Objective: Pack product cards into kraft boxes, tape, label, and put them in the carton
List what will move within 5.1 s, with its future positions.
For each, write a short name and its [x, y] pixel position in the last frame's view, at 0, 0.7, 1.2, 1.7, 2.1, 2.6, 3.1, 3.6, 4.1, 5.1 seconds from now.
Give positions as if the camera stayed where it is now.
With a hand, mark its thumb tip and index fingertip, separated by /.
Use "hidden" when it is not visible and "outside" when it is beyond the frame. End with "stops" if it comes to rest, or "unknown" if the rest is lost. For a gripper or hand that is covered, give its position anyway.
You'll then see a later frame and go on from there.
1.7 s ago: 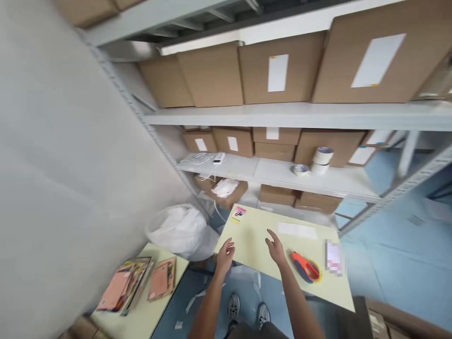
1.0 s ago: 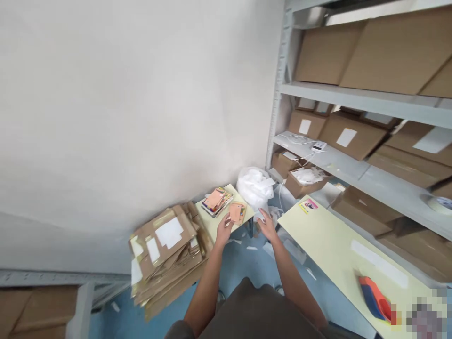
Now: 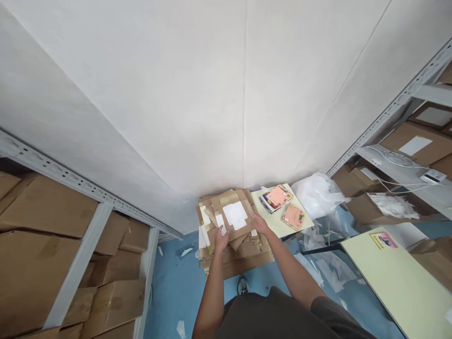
white foam wrapping sheet: hidden hidden hidden hidden hidden [329, 177] [358, 186] [438, 266] [418, 266] [397, 286]
left hand: [230, 229]/[225, 225] [287, 203]/[284, 196] [325, 193]/[320, 188] [321, 192]/[317, 189] [326, 188]/[328, 188] [315, 177]/[311, 173] [358, 184]/[348, 170] [424, 239]/[420, 240] [413, 229]/[407, 230] [367, 263]/[372, 259]
right hand: [247, 220]/[249, 213] [306, 207]/[306, 201] [330, 196]/[331, 194] unknown

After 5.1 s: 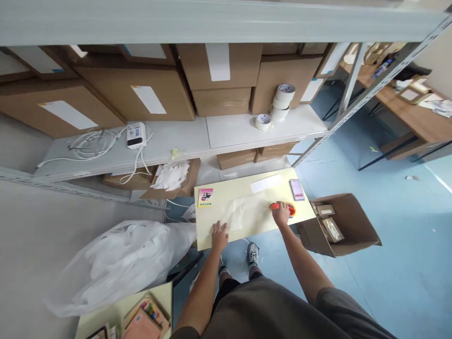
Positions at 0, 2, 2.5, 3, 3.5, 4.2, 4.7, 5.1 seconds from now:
pink and yellow product card: [206, 197] [202, 209] [214, 221] [214, 218] [223, 218] [225, 213] [232, 213] [236, 209]
left hand: [228, 234]/[227, 223] [196, 216]/[199, 213] unknown
right hand: [274, 208]/[275, 201] [208, 215]/[210, 210] [220, 230]/[221, 221] [213, 223]/[214, 224] [233, 221]/[233, 214] [230, 230]/[228, 221] [239, 218]/[237, 215] [243, 219]/[241, 215]

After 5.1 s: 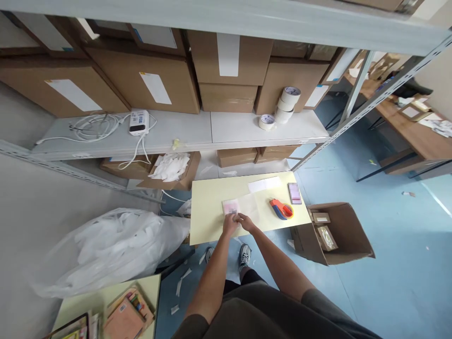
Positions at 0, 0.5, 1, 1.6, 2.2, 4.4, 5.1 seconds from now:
pink and yellow product card: [231, 207] [229, 209] [236, 210] [216, 205] [195, 198] hidden hidden
white foam wrapping sheet: [240, 208] [234, 212] [236, 215] [217, 209] [198, 200] [201, 196] [201, 196]
left hand: [235, 220]/[235, 215] [228, 215]/[228, 213] [231, 221]/[232, 217] [217, 221]/[218, 216] [194, 212]/[195, 204] outside unknown
right hand: [237, 218]/[235, 214] [233, 212]/[229, 214] [242, 213]/[241, 213] [219, 212]/[220, 211] [199, 202]/[202, 199] unknown

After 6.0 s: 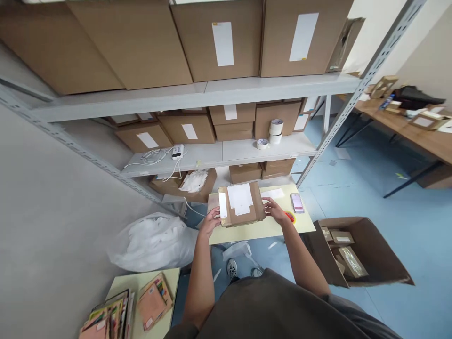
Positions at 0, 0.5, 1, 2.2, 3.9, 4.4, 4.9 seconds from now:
small kraft box with white labels: [240, 203] [234, 196] [240, 194] [243, 205] [245, 209] stops
left hand: [222, 219]/[220, 208] [217, 209]/[217, 200] [224, 206]/[224, 197] [247, 216]/[251, 212] [232, 213]/[236, 204] [230, 216]/[227, 213] [234, 203]/[233, 210]
right hand: [266, 211]/[261, 200] [256, 207]/[254, 197] [264, 204]/[261, 195] [248, 205]/[252, 206] [256, 204]/[257, 206] [260, 211]/[260, 211] [256, 216]/[255, 209]

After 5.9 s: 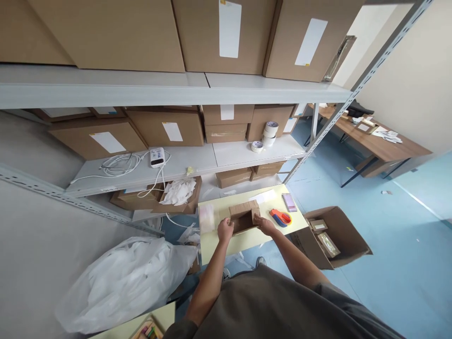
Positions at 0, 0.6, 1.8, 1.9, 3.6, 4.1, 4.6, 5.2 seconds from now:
orange and blue tape dispenser: [280, 218] [280, 218] [280, 218] [280, 218] [280, 210] [255, 214] [256, 214] [258, 211]
left hand: [232, 223]/[231, 219] [231, 229]/[232, 218] [236, 226]/[230, 217] [237, 223]/[228, 215] [240, 215]/[231, 210] [240, 216]/[233, 210] unknown
right hand: [259, 228]/[251, 219] [255, 222]/[256, 217] [255, 223]/[254, 213] [255, 223]/[254, 213] [280, 218]/[278, 215] [257, 219]/[255, 213] [259, 218]/[255, 212] [259, 213]/[263, 213]

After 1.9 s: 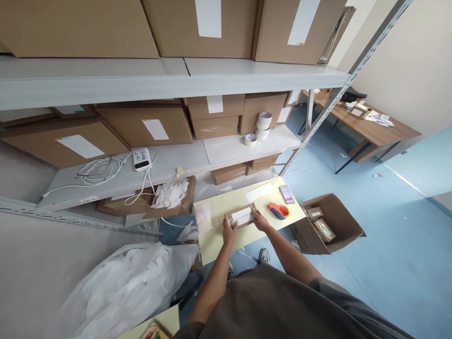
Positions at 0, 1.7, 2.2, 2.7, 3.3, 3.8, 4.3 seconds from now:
orange and blue tape dispenser: [278, 210] [276, 204] [252, 211] [253, 212] [255, 209] [264, 208] [264, 207]
left hand: [234, 222]/[225, 214] [237, 213]/[228, 209] [237, 214]/[230, 209] unknown
right hand: [253, 219]/[251, 209] [278, 212]/[276, 209] [255, 217]/[252, 210] [256, 216]/[252, 209] [257, 211]/[260, 210] [263, 209]/[268, 208] [263, 209]/[267, 208]

